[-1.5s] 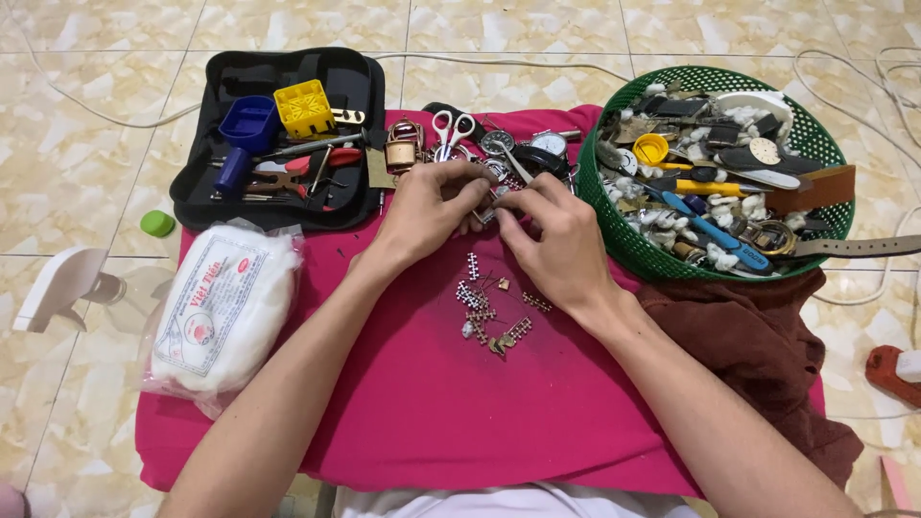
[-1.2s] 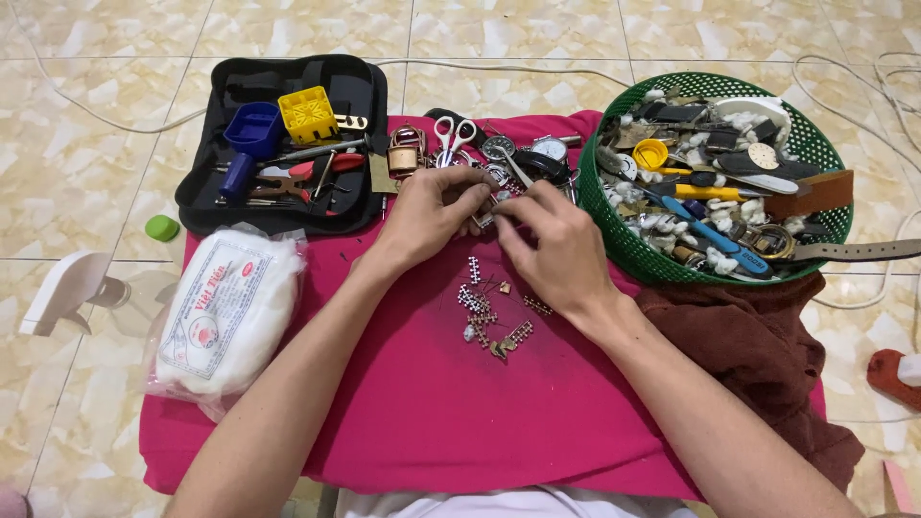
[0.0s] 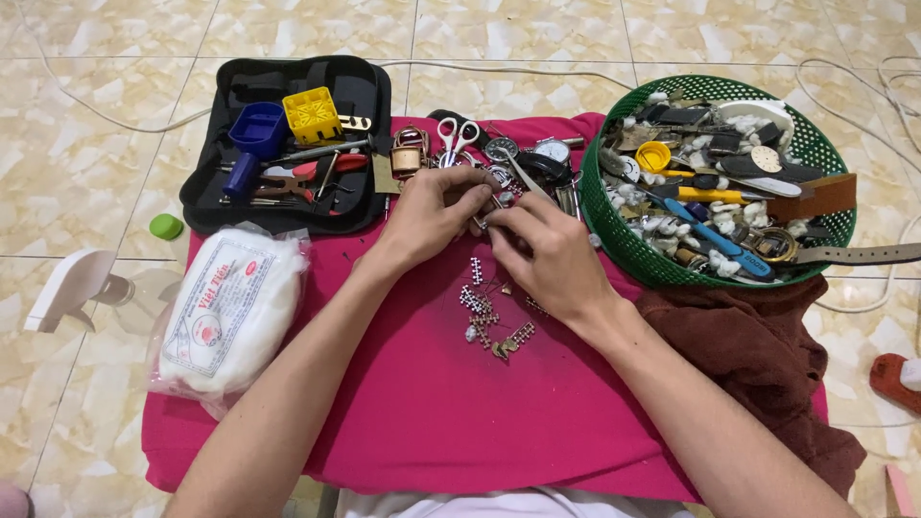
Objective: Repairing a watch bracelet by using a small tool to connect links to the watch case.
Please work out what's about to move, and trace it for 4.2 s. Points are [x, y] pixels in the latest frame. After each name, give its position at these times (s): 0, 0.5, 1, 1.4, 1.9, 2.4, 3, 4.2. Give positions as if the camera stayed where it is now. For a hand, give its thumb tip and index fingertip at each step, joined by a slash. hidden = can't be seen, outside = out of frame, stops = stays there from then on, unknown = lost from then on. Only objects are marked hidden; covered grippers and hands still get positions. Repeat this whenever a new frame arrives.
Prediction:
right hand: [492, 230]/[490, 223] [498, 227]/[493, 219] [501, 222]/[494, 215] [503, 220]/[493, 211] [505, 217]/[500, 211] [504, 214]/[497, 207] [494, 225]/[487, 217] [498, 226]/[491, 220]

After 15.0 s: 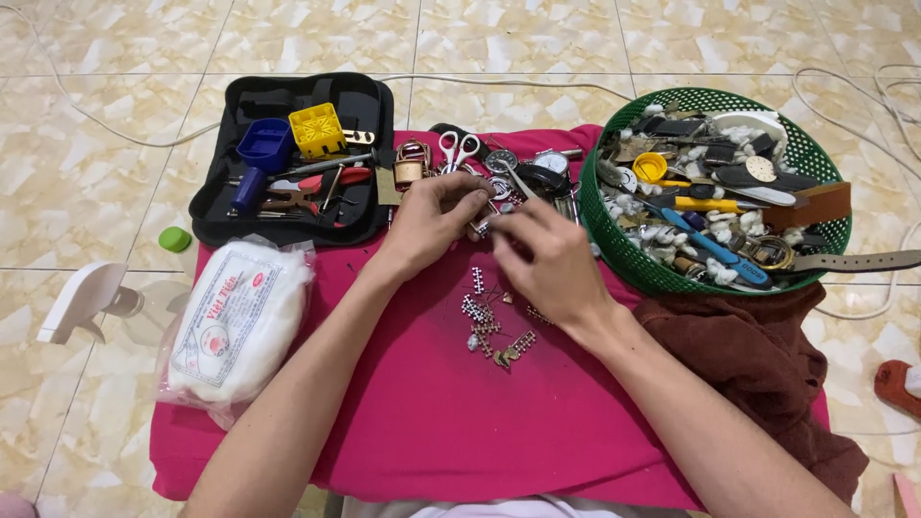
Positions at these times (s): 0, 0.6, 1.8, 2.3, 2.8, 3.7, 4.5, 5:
right hand: [497, 234]/[491, 229] [500, 234]/[495, 230] [487, 247]/[484, 243] [489, 245]/[480, 240] [491, 244]/[484, 238] [503, 227]/[497, 222] [501, 234]/[494, 229] [522, 215]/[514, 210]

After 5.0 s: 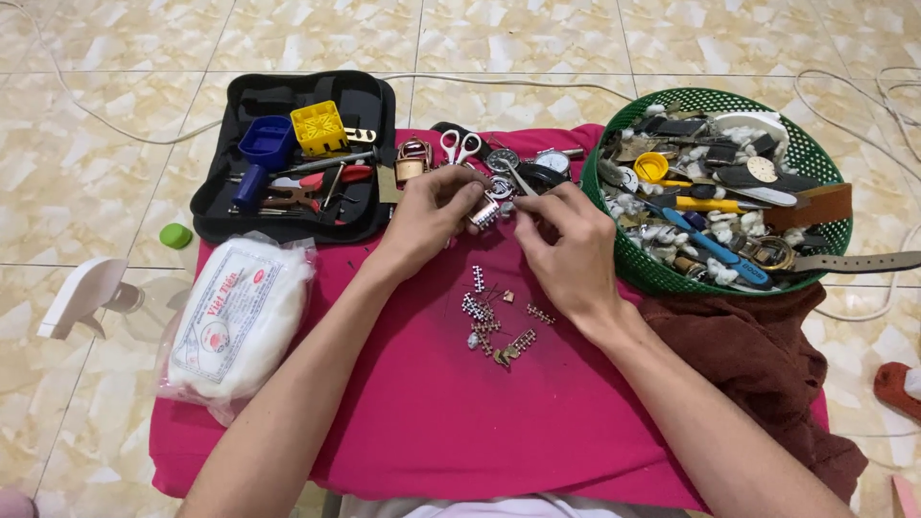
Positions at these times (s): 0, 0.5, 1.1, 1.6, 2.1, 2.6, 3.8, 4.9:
left hand: [474, 190]/[489, 182] [477, 189]/[486, 171] [484, 198]/[491, 186] stops
right hand: [524, 213]/[516, 208] [523, 214]/[507, 194] [502, 220]/[504, 200] [497, 219]/[512, 209] [497, 215]/[513, 206] [501, 216]/[515, 210] [497, 225]/[511, 214] [496, 222]/[511, 211]

